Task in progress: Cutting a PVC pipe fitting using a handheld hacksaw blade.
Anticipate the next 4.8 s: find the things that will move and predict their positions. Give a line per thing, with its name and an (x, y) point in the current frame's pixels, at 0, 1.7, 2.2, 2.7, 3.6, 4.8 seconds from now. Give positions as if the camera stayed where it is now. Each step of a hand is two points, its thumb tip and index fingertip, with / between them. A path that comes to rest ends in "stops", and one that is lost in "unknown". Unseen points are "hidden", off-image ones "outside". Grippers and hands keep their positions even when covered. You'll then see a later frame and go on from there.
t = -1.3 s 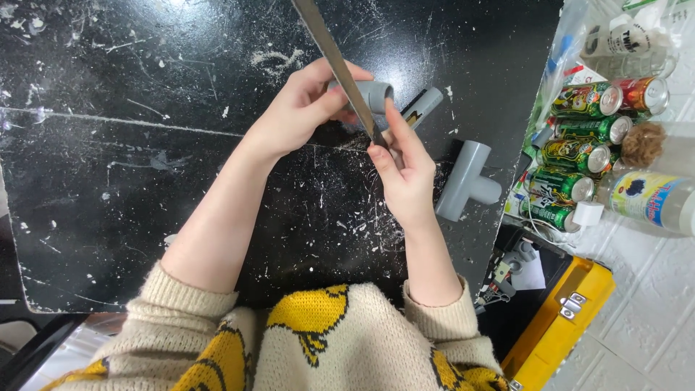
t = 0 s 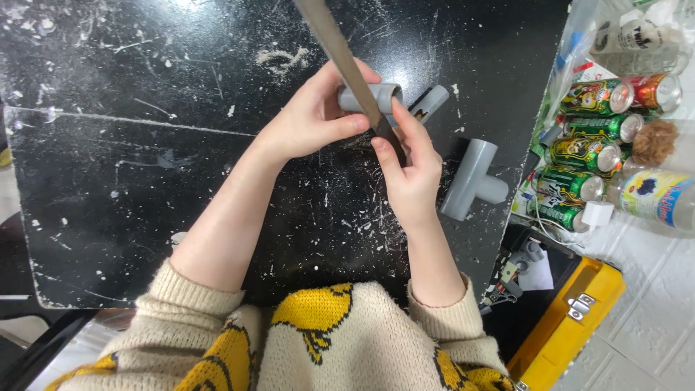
short gray PVC pipe: (369, 98) (362, 89) (357, 90) (372, 75) (359, 78) (370, 80)
hacksaw blade: (347, 70) (338, 61) (340, 75) (365, 94) (343, 77) (348, 81)
left hand: (369, 122)/(377, 84) (360, 104)/(371, 70) (358, 103)/(363, 80) (363, 93)/(371, 65) (356, 93)/(360, 65) (359, 98)/(363, 68)

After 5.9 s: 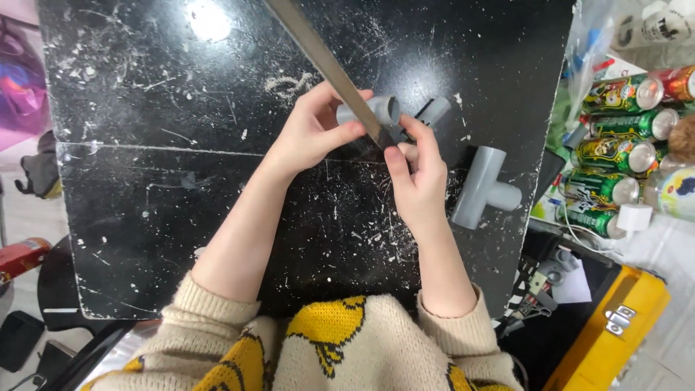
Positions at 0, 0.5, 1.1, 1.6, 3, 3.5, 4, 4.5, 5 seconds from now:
hacksaw blade: (338, 78) (354, 85) (335, 96) (364, 93) (359, 89) (349, 91) (366, 91) (368, 93) (356, 93)
left hand: (366, 125)/(365, 103) (371, 133)/(358, 117) (341, 94)/(371, 99) (363, 126)/(370, 112) (370, 131)/(354, 113) (358, 121)/(356, 118) (357, 123)/(362, 103) (367, 131)/(362, 109) (353, 117)/(356, 103)
right hand: (394, 144)/(399, 122) (394, 145)/(397, 116) (384, 155)/(391, 116) (398, 151)/(400, 110) (389, 146)/(400, 114) (382, 155)/(380, 127) (394, 151)/(381, 117) (394, 150)/(395, 112) (387, 154)/(390, 115)

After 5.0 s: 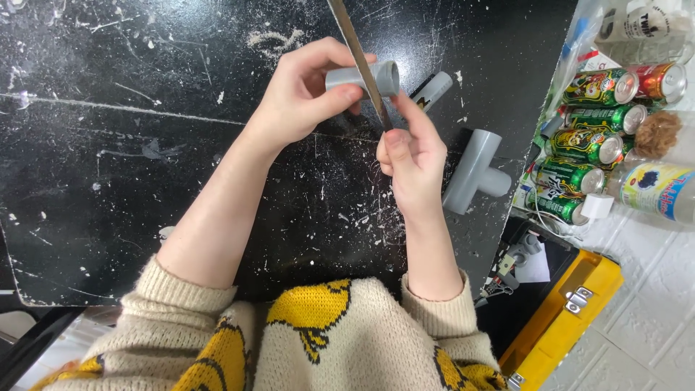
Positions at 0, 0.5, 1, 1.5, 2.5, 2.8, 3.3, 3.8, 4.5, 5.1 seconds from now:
hacksaw blade: (361, 62) (363, 62) (351, 65) (343, 63) (345, 65) (352, 61) (349, 63) (361, 60) (347, 63) (363, 48)
left hand: (360, 90)/(363, 73) (363, 95)/(358, 80) (345, 63)/(369, 74) (343, 62)/(374, 75) (368, 102)/(362, 76) (363, 93)/(354, 82) (362, 101)/(368, 73) (365, 107)/(358, 78) (359, 97)/(363, 81) (371, 110)/(359, 85)
right hand: (393, 134)/(395, 91) (396, 133)/(405, 89) (394, 137)/(397, 93) (389, 139)/(398, 90) (388, 137)/(407, 95) (390, 135)/(408, 87) (387, 133)/(405, 82) (398, 133)/(408, 80) (394, 137)/(404, 91) (393, 128)/(409, 81)

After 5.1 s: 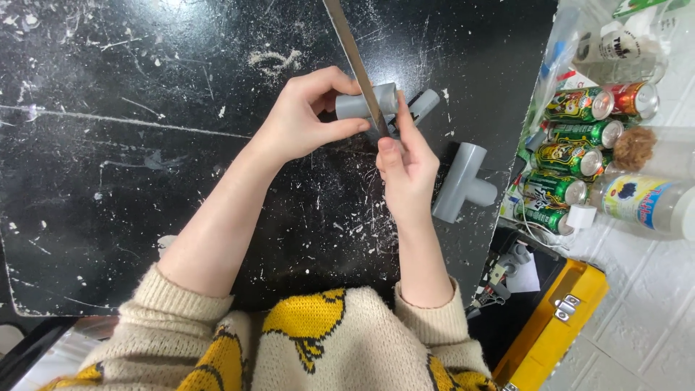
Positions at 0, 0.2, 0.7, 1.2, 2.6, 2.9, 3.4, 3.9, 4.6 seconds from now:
short gray PVC pipe: (366, 102) (355, 98) (363, 98) (354, 102) (353, 74) (365, 88) stops
hacksaw blade: (358, 67) (344, 70) (356, 67) (334, 71) (358, 62) (367, 62) stops
left hand: (366, 124)/(355, 101) (351, 102)/(352, 96) (362, 118)/(346, 98) (349, 113)/(352, 102) (350, 93)/(344, 67) (359, 106)/(354, 77) (362, 110)/(355, 83) (363, 112)/(361, 83) (365, 114)/(360, 89)
right hand: (386, 141)/(401, 98) (387, 147)/(392, 107) (384, 142)/(397, 101) (391, 152)/(395, 114) (391, 138)/(396, 94) (396, 135)/(399, 97) stops

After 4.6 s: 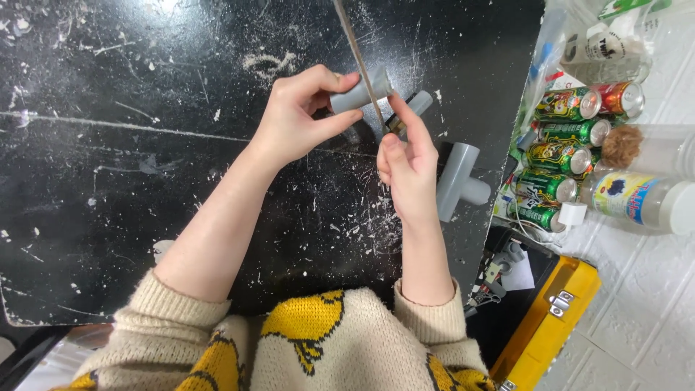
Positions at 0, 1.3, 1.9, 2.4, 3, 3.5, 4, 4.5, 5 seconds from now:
short gray PVC pipe: (361, 90) (359, 89) (368, 103) (367, 104) (361, 103) (357, 97) (359, 96) (344, 91) (356, 97)
hacksaw blade: (361, 64) (367, 62) (357, 64) (350, 66) (346, 68) (343, 70) (358, 68) (384, 67) (389, 70)
left hand: (358, 116)/(353, 92) (355, 111)/(353, 79) (360, 126)/(359, 96) (361, 127)/(359, 100) (357, 126)/(352, 98) (351, 121)/(338, 98) (355, 120)/(351, 88) (335, 101)/(341, 74) (353, 117)/(349, 88)
right hand: (390, 135)/(394, 96) (388, 136)/(394, 97) (386, 138)/(394, 99) (383, 139)/(395, 98) (385, 140)/(388, 106) (381, 149)/(392, 104) (388, 145)/(392, 99) (388, 142)/(364, 130) (395, 139)/(377, 116)

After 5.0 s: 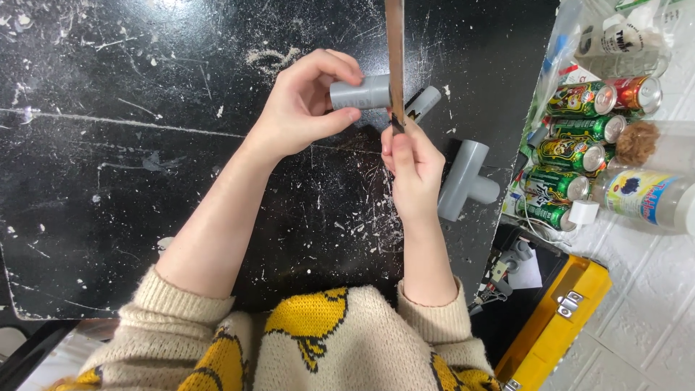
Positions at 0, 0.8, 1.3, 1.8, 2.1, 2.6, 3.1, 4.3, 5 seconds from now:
short gray PVC pipe: (362, 92) (370, 107) (374, 106) (367, 98) (366, 95) (365, 94) stops
hacksaw blade: (396, 63) (351, 66) (362, 67) (362, 65) (366, 66) (358, 66) (366, 67) (344, 72) (355, 75)
left hand: (358, 112)/(354, 82) (367, 128)/(358, 104) (370, 121)/(378, 99) (367, 126)/(352, 100) (367, 121)/(355, 93) (362, 121)/(351, 92) (364, 114)/(359, 88) (368, 113)/(372, 81) (365, 103)/(375, 90)
right hand: (401, 136)/(383, 112) (381, 140)/(406, 92) (388, 141)/(407, 98) (386, 139)/(408, 96) (389, 137)/(407, 94) (385, 140)/(404, 96) (389, 136)/(402, 93) (380, 138)/(395, 97) (386, 138)/(390, 98)

